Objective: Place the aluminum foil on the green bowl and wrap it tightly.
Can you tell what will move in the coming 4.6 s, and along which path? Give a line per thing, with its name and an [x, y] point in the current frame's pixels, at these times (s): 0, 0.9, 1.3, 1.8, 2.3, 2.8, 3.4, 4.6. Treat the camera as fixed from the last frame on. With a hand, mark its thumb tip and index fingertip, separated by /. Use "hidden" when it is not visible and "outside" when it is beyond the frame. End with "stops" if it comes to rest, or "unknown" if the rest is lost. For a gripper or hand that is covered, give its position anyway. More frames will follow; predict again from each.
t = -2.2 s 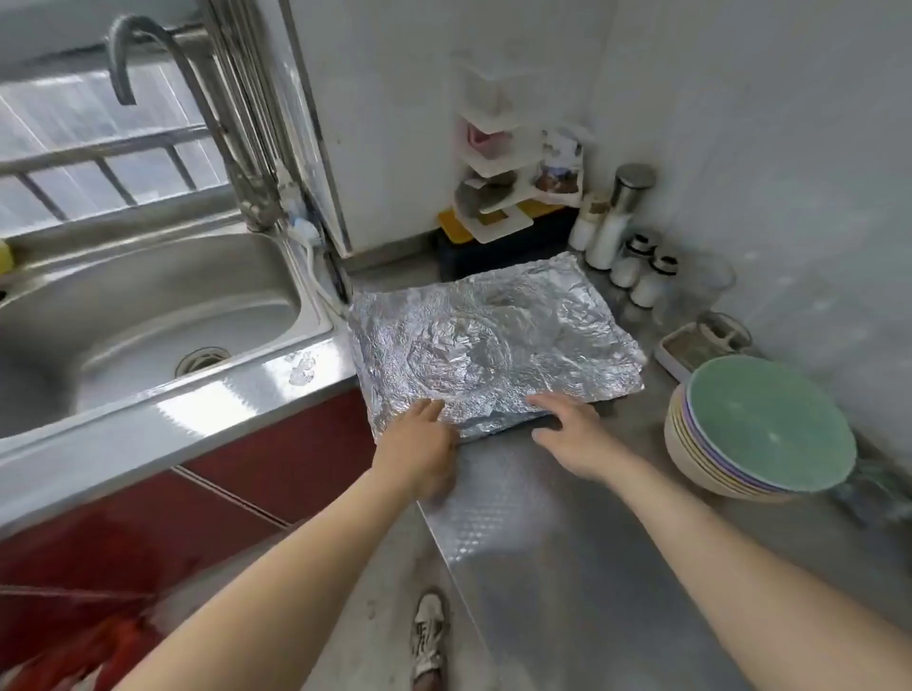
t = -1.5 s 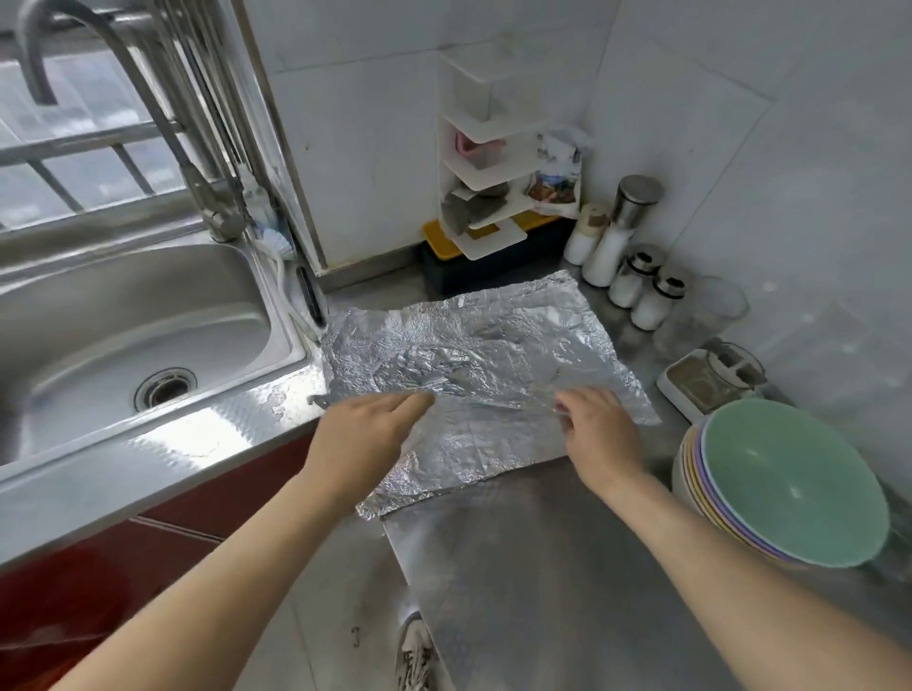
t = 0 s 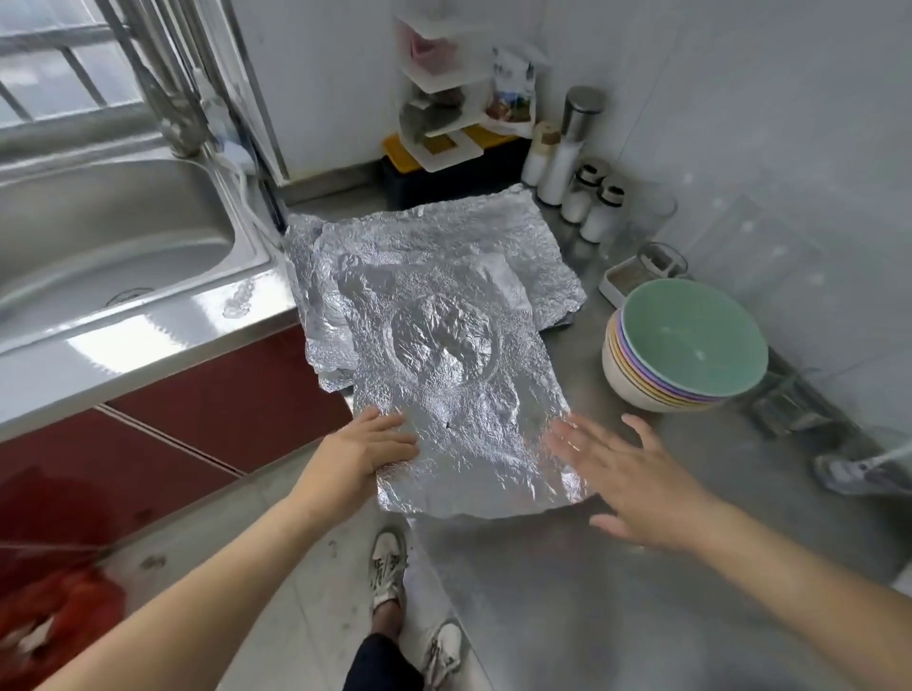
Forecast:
crinkled aluminum foil sheet: [459, 385] [474, 398] [493, 386] [494, 399] [491, 405] [481, 405] [477, 407] [487, 415]
left hand: [372, 455]/[412, 446] [353, 477]/[400, 456] [414, 459]/[395, 468] [404, 445]/[376, 479] [398, 456]/[375, 488] [477, 463]/[478, 423] [488, 468]/[472, 416] [495, 469]/[482, 423]
right hand: [595, 526]/[549, 425] [599, 450]/[561, 451] [587, 454]/[581, 463] [587, 436]/[604, 466] [587, 458]/[597, 483] [583, 449]/[593, 478] [580, 427]/[591, 448] [532, 433]/[534, 400]

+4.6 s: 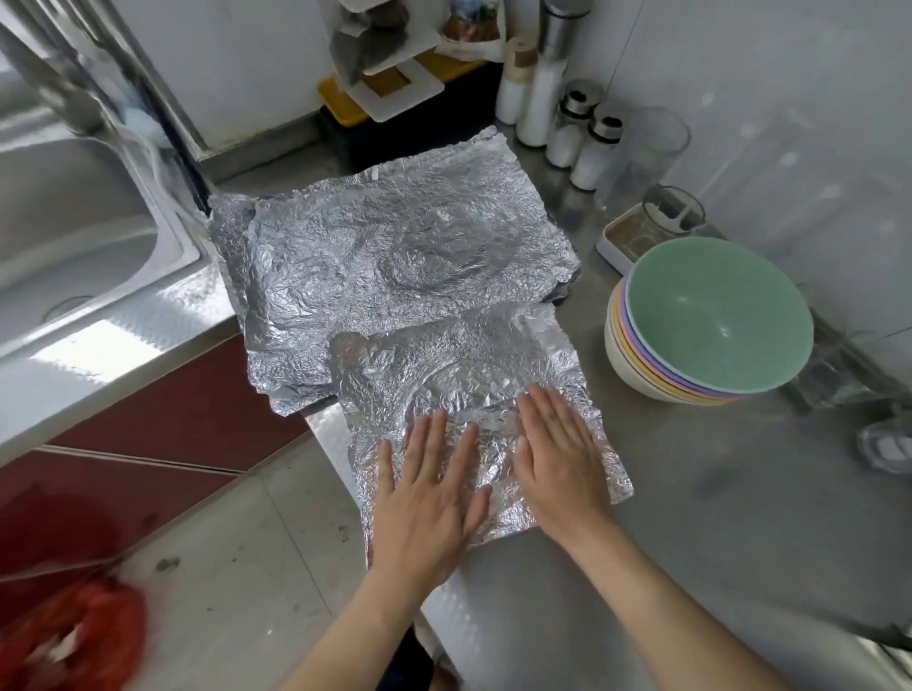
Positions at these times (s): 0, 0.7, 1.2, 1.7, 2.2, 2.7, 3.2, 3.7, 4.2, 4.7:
crinkled aluminum foil sheet: [470, 420] [468, 446] [472, 449] [482, 467] [484, 485] [482, 486] [486, 484] [485, 477] [506, 480] [488, 452]
green bowl: [718, 315] [718, 315] [718, 315] [718, 315] [718, 315] [718, 315] [718, 315] [718, 315] [738, 331] [863, 271]
left hand: [483, 485]/[465, 430] [360, 417]/[340, 409] [498, 461]/[486, 407] [486, 452]/[465, 400] [488, 475]/[474, 420] [491, 479]/[475, 425] [485, 495]/[462, 442] [513, 623]/[533, 581] [505, 574]/[516, 515] [464, 521]/[509, 467]
right hand: [523, 438]/[524, 395] [506, 448]/[523, 401] [491, 409]/[497, 366] [499, 394]/[503, 350] [523, 385]/[531, 349] [490, 443]/[484, 394] [492, 472]/[511, 414] [633, 380]/[661, 326] [705, 361]/[697, 356] [773, 360]/[785, 365]

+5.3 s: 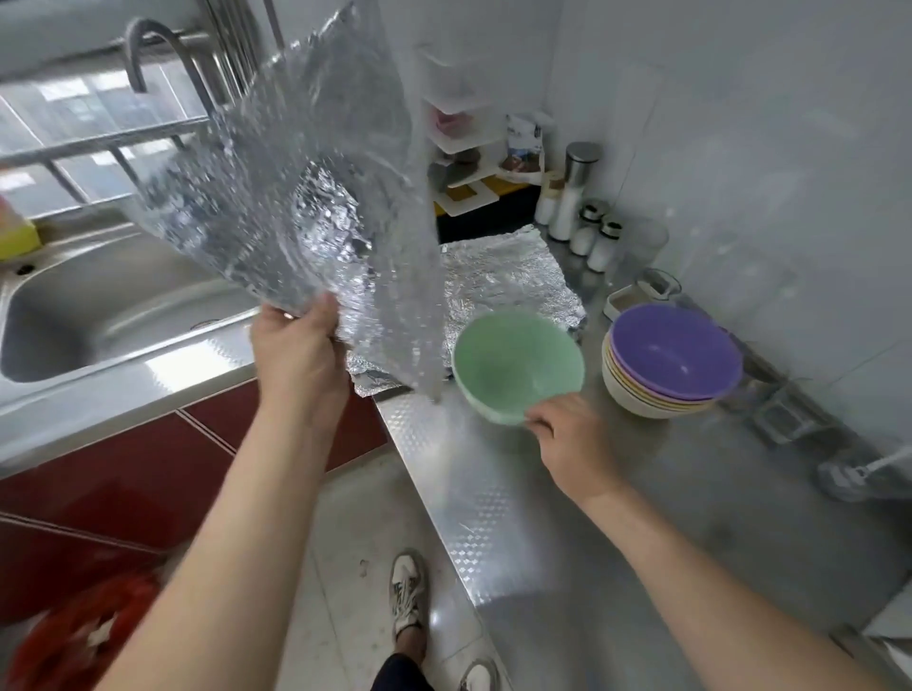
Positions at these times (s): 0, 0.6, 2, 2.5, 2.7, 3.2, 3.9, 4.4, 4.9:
crinkled aluminum foil sheet: [321, 207] [451, 333] [505, 377] [490, 367] [484, 363] [510, 404] [487, 443] [484, 444] [479, 443]
green bowl: [517, 366] [500, 417] [500, 417] [500, 417] [501, 406] [498, 469] hidden hidden hidden
left hand: [338, 298]/[319, 291] [453, 398]/[440, 396] [410, 401]/[428, 398] [460, 423]/[446, 427] [466, 429]/[459, 426] [368, 433]/[405, 446] [388, 488]/[373, 454] [510, 506]/[514, 452] [498, 507]/[500, 479]
right hand: [534, 428]/[532, 427] [584, 398]/[567, 400] [613, 428]/[610, 439] [564, 371]/[564, 373] [566, 362]/[566, 364] [579, 440]/[581, 439] [582, 496]/[594, 502] [579, 507]/[590, 508] [585, 473]/[592, 464]

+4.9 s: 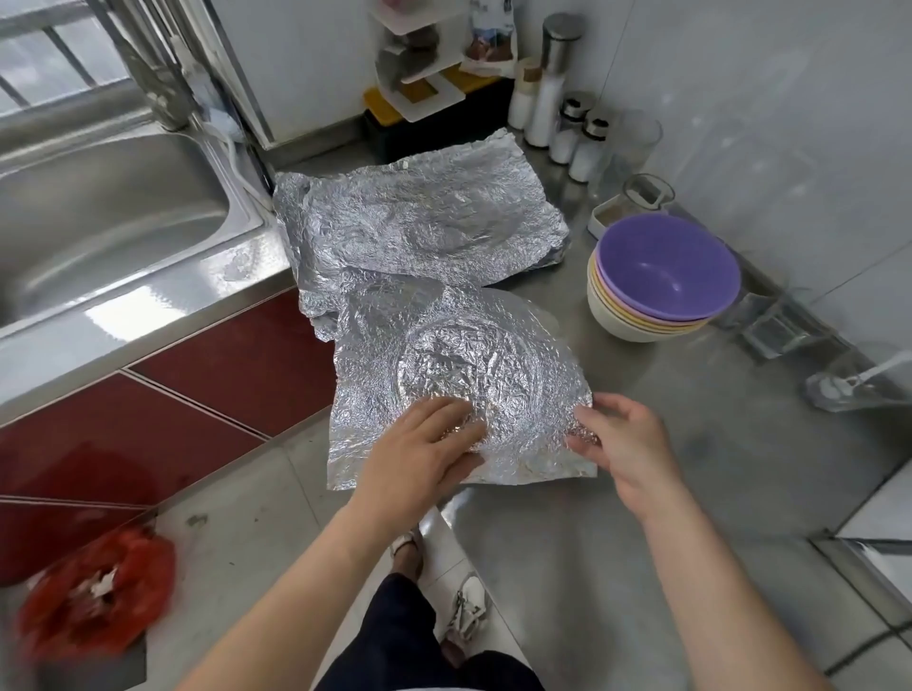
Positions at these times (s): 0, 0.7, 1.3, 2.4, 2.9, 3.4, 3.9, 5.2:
crinkled aluminum foil sheet: [456, 385] [456, 364] [464, 357] [461, 366] [462, 370] [458, 368] [450, 375] [464, 378]
left hand: [481, 451]/[481, 421] [458, 440]/[457, 426] [464, 420]/[456, 430] [468, 439]/[473, 416] [453, 446]/[462, 426] [473, 448]/[470, 433] [498, 445]/[493, 444] [487, 450]/[488, 428]
right hand: [572, 408]/[579, 398] [489, 437]/[486, 420] [500, 440]/[502, 438] [525, 421]/[508, 420] [523, 422]/[508, 421] [506, 447]/[504, 436] [528, 429]/[514, 432] [530, 420]/[514, 421]

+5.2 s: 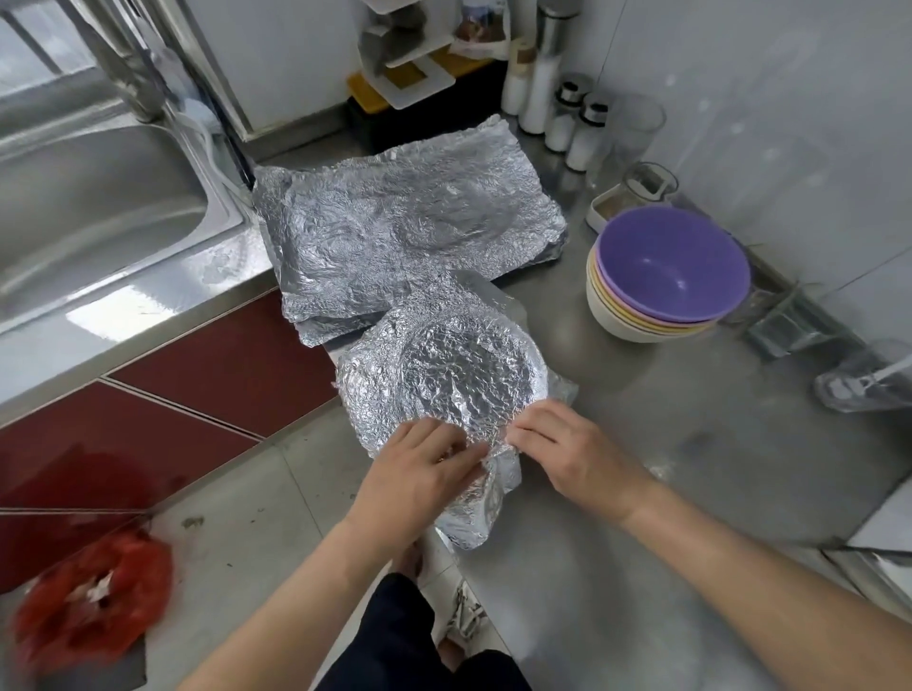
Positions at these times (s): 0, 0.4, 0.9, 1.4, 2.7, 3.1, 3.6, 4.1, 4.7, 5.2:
crinkled aluminum foil sheet: [456, 388] [454, 388] [457, 389] [456, 388] [453, 399] [456, 395] [463, 402] [471, 395] [470, 389] [476, 386]
left hand: [482, 464]/[483, 441] [461, 445]/[460, 422] [396, 437]/[358, 428] [445, 482]/[416, 430] [465, 468]/[474, 443] [464, 459]/[464, 450] [518, 459]/[521, 434] [490, 459]/[485, 447] [494, 438]/[493, 432] [474, 453]/[466, 457]
right hand: [527, 432]/[510, 432] [565, 412]/[527, 399] [545, 444]/[550, 444] [523, 451]/[494, 423] [558, 432]/[527, 431] [517, 451]/[512, 445] [579, 408]/[546, 388] [517, 454]/[523, 448] [555, 419]/[530, 407] [547, 419]/[540, 435]

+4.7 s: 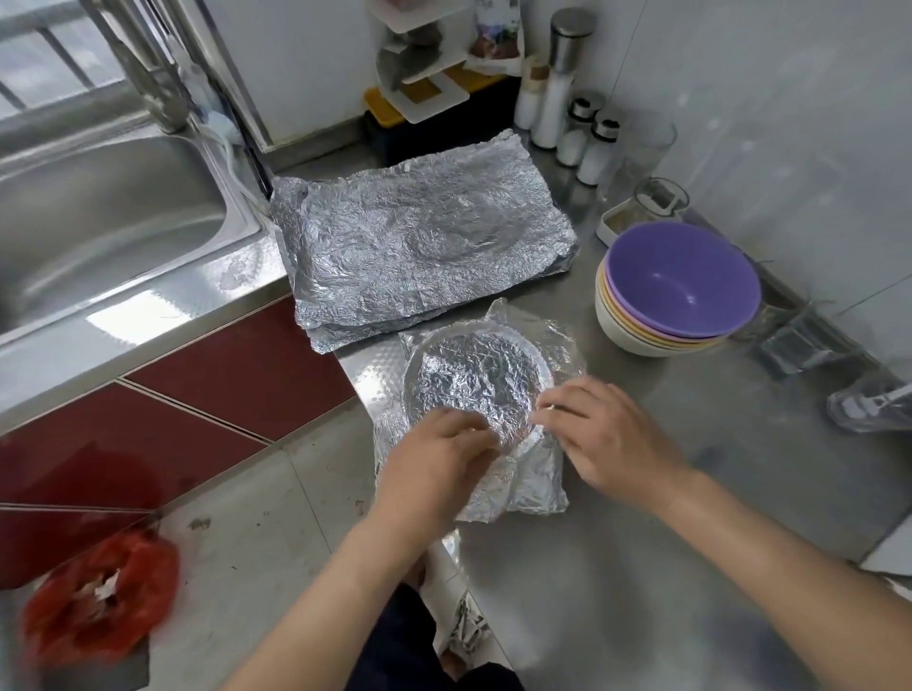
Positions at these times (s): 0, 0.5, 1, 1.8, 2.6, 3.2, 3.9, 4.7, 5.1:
crinkled aluminum foil sheet: [477, 399] [483, 397] [487, 411] [486, 424] [474, 415] [465, 414] [467, 412] [466, 414] [465, 419]
left hand: [500, 448]/[499, 443] [480, 462]/[472, 467] [483, 495]/[480, 479] [501, 499]/[509, 484] [515, 505]/[505, 479] [521, 489]/[506, 483] [551, 466]/[530, 467] [544, 455]/[540, 457] [547, 455]/[546, 447]
right hand: [562, 431]/[537, 419] [553, 431]/[546, 447] [523, 500]/[521, 486] [558, 483]/[536, 468] [540, 494]/[527, 470] [556, 471]/[532, 459] [559, 476]/[556, 441] [558, 434]/[550, 405] [551, 419]/[549, 402]

